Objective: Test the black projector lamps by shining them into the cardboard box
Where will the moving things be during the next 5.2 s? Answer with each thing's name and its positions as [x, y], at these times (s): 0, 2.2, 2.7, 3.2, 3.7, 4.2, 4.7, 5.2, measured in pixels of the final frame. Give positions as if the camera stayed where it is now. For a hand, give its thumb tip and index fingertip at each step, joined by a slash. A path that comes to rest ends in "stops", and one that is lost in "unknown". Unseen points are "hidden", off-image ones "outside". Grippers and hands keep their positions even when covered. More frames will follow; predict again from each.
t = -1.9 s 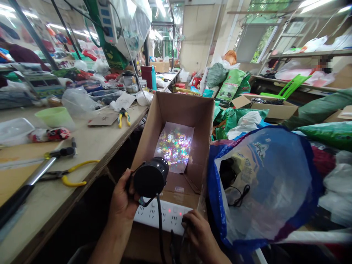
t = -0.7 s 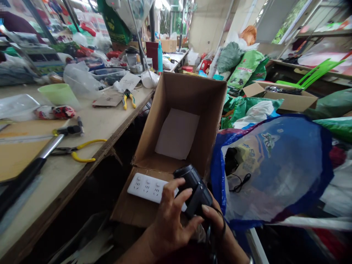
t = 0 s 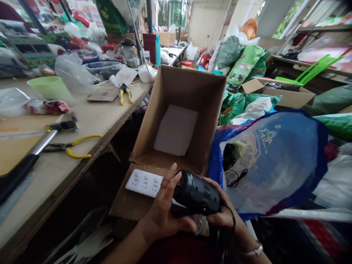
right hand: [208, 217]/[203, 180] [71, 122]/[70, 110] unknown

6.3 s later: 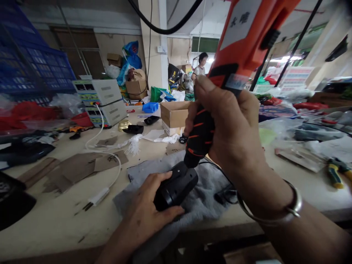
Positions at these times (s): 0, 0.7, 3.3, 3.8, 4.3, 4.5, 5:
orange electric screwdriver: [228, 77] [200, 78] hidden hidden hidden hidden hidden
right hand: [193, 80]/[200, 104] [174, 88]/[182, 104] unknown

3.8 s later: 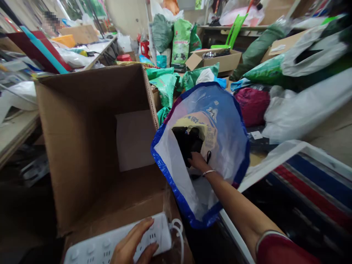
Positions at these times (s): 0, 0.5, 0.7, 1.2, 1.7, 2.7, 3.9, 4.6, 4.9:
black projector lamp: hidden [196, 151] [205, 146] [154, 212] [133, 243] [88, 255] outside [23, 255] [29, 253]
right hand: [187, 159]/[189, 156] [209, 149]/[205, 148] [226, 166]/[219, 164] [187, 263]/outside [174, 253]/[174, 204] [198, 236]/[201, 221] [147, 244]/[144, 253] [154, 242]/[144, 242] [152, 242]/[147, 249]

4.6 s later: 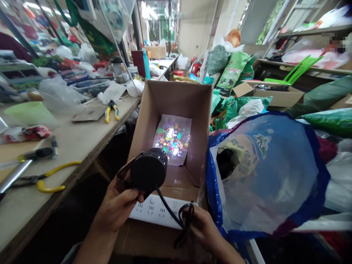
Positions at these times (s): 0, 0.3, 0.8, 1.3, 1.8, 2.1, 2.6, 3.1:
black projector lamp: [149, 170] [152, 171] [166, 177] [190, 197] [191, 207] [192, 207] [194, 231] [192, 214]
left hand: [140, 191]/[135, 181] [144, 188]/[139, 179] [158, 197]/[153, 170] [177, 225]/[189, 202] [186, 242]/[176, 195] [177, 230]/[175, 193] [187, 261]/[185, 188] [170, 184]/[182, 185]
right hand: [188, 221]/[181, 216] [187, 219]/[183, 222] [191, 210]/[189, 210] [198, 223]/[196, 189] [200, 236]/[194, 191] [204, 234]/[196, 190] [215, 246]/[191, 207] [210, 212]/[189, 221]

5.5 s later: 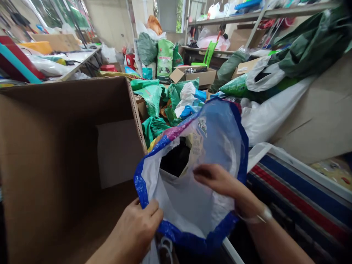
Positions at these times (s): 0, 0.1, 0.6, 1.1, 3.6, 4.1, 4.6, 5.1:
black projector lamp: hidden hidden hidden [179, 149] [98, 244] [20, 253] [39, 248] outside
blue-rimmed woven sack: [193, 175] [192, 174] [188, 174] [186, 173] [182, 197] stops
right hand: [187, 158]/[187, 158] [179, 143]/[179, 145] unknown

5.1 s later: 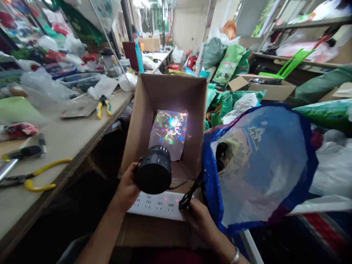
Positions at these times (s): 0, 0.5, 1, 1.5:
black projector lamp: [154, 170] [156, 170] [173, 172] [188, 184]
left hand: [153, 184]/[144, 169] [151, 181]/[144, 170] [160, 181]/[154, 176] [165, 196]/[176, 192]
right hand: [183, 211]/[181, 210] [182, 210]/[177, 206] [185, 201]/[184, 201] [201, 196]/[192, 186]

